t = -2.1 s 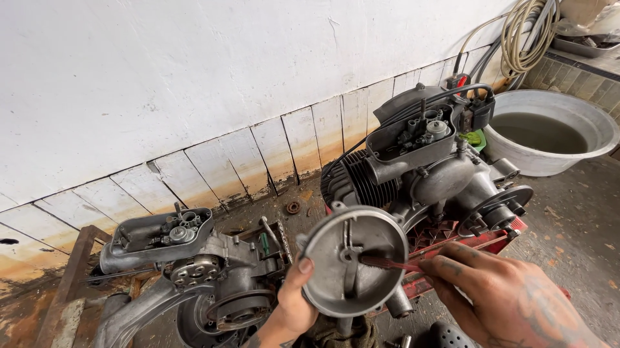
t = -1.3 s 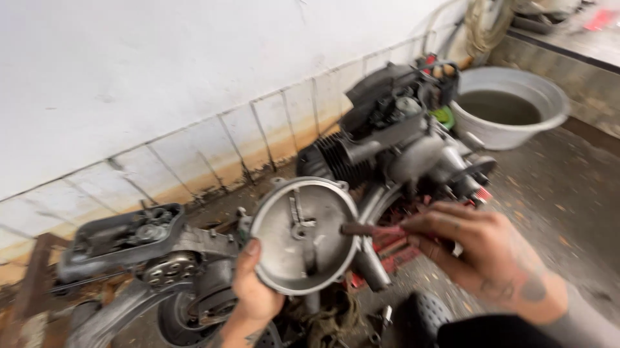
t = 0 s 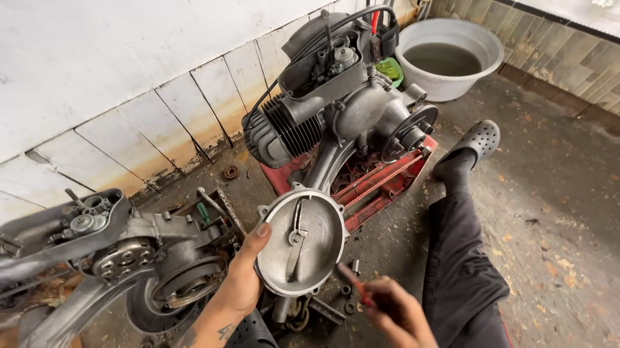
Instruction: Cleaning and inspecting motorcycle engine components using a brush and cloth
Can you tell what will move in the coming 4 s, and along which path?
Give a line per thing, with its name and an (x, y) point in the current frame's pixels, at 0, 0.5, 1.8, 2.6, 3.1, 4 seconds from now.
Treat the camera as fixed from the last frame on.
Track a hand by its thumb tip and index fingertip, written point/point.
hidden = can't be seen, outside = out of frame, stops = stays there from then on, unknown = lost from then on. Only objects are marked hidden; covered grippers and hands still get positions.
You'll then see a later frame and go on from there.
round silver engine cover: (300, 242) (302, 256) (330, 279) (326, 256) (331, 265) (332, 274)
red toothbrush: (359, 287) (358, 282) (366, 277) (358, 271) (356, 272) (368, 274)
left hand: (263, 228)/(292, 215) (279, 251)/(299, 221) (311, 270)/(330, 244) (299, 261)/(312, 224) (306, 270)/(327, 232) (312, 274)/(328, 241)
right hand: (374, 314)/(363, 294) (371, 295)/(361, 273) (389, 283)/(385, 268) (377, 281)/(375, 268) (374, 280)/(373, 271) (378, 289)/(375, 281)

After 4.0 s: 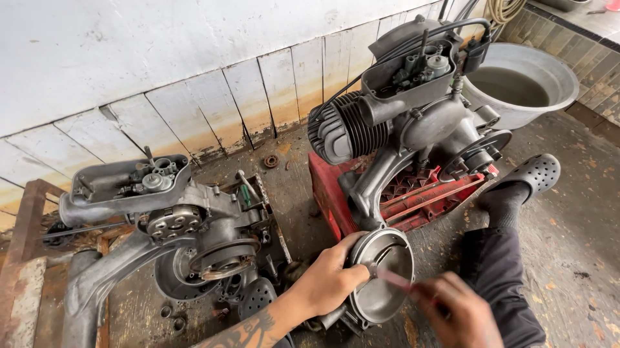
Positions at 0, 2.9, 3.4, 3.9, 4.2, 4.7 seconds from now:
round silver engine cover: (381, 276) (350, 294) (331, 302) (305, 280) (273, 256) (219, 248)
red toothbrush: (407, 285) hidden hidden (359, 277) (308, 269) (254, 266)
left hand: (362, 272)/(379, 243) (336, 281)/(347, 264) (312, 293)/(329, 280) (279, 272)/(298, 250) (245, 259)/(239, 229) (189, 269)/(166, 235)

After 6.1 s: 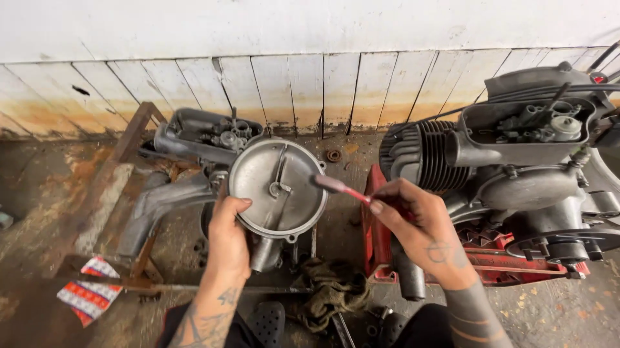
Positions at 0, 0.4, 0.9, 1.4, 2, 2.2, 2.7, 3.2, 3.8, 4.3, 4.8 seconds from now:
round silver engine cover: (278, 189) (279, 181) (297, 210) (313, 217) (314, 213) (310, 209) (298, 209) (292, 211) (300, 209) (312, 219) (312, 223)
red toothbrush: (356, 195) (327, 211) (346, 228) (348, 255) (351, 248) (355, 234) (337, 240) (328, 244) (326, 237) (338, 205) (333, 217)
left hand: (238, 207)/(247, 182) (250, 197)/(250, 165) (277, 224)/(268, 180) (284, 223)/(291, 196) (285, 217)/(292, 196) (282, 211)/(287, 193) (266, 208)/(279, 193) (261, 214)/(273, 193) (269, 223)/(276, 184) (287, 229)/(288, 190) (290, 228)/(295, 192)
right hand: (372, 212)/(370, 208) (347, 220)/(347, 217) (365, 246)/(373, 244) (371, 272)/(375, 268) (375, 262)/(379, 263) (376, 247)/(381, 247) (360, 250)/(361, 247) (351, 253)/(353, 251) (350, 246)/(352, 237) (355, 223)/(359, 211) (354, 230)/(358, 220)

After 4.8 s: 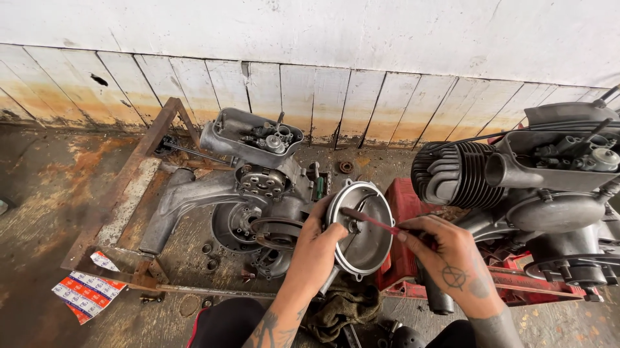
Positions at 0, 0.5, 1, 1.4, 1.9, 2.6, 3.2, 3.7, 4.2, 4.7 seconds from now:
red toothbrush: (380, 224) (384, 219) (380, 225) (385, 221) (385, 219) (379, 224) (379, 223) (379, 231) (383, 226) (380, 237)
right hand: (403, 240)/(405, 230) (400, 237)/(402, 227) (400, 242)/(399, 231) (402, 238)/(403, 228) (401, 239)/(401, 230) (392, 244)/(392, 234) (391, 243)/(392, 232) (394, 250)/(394, 239) (398, 249)/(399, 237) (396, 256)/(396, 244)

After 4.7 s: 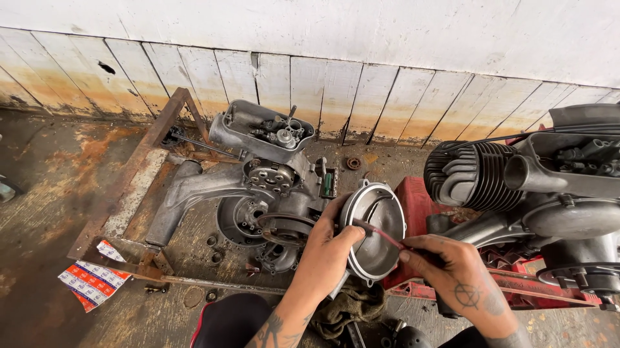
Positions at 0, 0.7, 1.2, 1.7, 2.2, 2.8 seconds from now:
round silver engine cover: (374, 231) (377, 234) (378, 234) (377, 237) (359, 236) (384, 257)
red toothbrush: (389, 239) (392, 236) (397, 228) (395, 227) (403, 223) (425, 282)
left hand: (359, 233)/(358, 197) (361, 237)/(361, 198) (361, 237)/(363, 199) (357, 236)/(363, 202) (345, 235)/(354, 205) (365, 270)/(367, 217)
right hand: (406, 259)/(406, 247) (406, 256)/(409, 244) (411, 253)/(414, 240) (411, 249)/(412, 236) (416, 244)/(415, 235) (427, 300)/(419, 276)

